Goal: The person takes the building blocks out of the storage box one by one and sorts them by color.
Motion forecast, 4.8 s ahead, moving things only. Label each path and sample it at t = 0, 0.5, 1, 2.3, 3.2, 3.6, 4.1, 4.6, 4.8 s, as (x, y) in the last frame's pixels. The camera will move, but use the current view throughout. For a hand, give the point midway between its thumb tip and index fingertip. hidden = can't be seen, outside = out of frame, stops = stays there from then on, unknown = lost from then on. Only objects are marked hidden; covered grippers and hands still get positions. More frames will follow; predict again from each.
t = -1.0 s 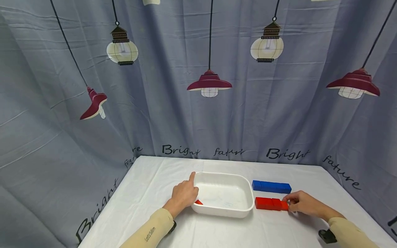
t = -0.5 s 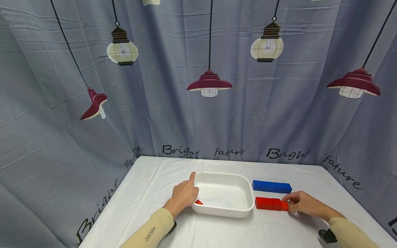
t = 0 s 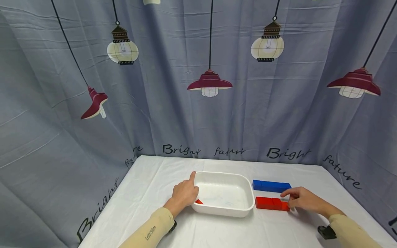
right hand: (289, 201) (274, 188) (255, 183) (222, 187) (210, 200) (208, 202) (208, 203) (208, 203) (210, 201)

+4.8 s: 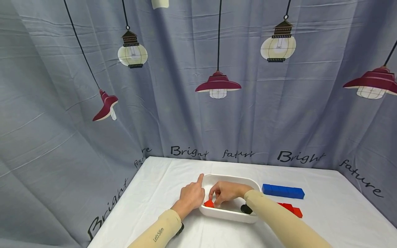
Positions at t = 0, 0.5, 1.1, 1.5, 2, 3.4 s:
small red cube block: (209, 204) (217, 196) (233, 189) (247, 188) (267, 188) (305, 209)
right hand: (218, 204) (226, 195) (241, 189) (256, 188) (275, 188) (314, 210)

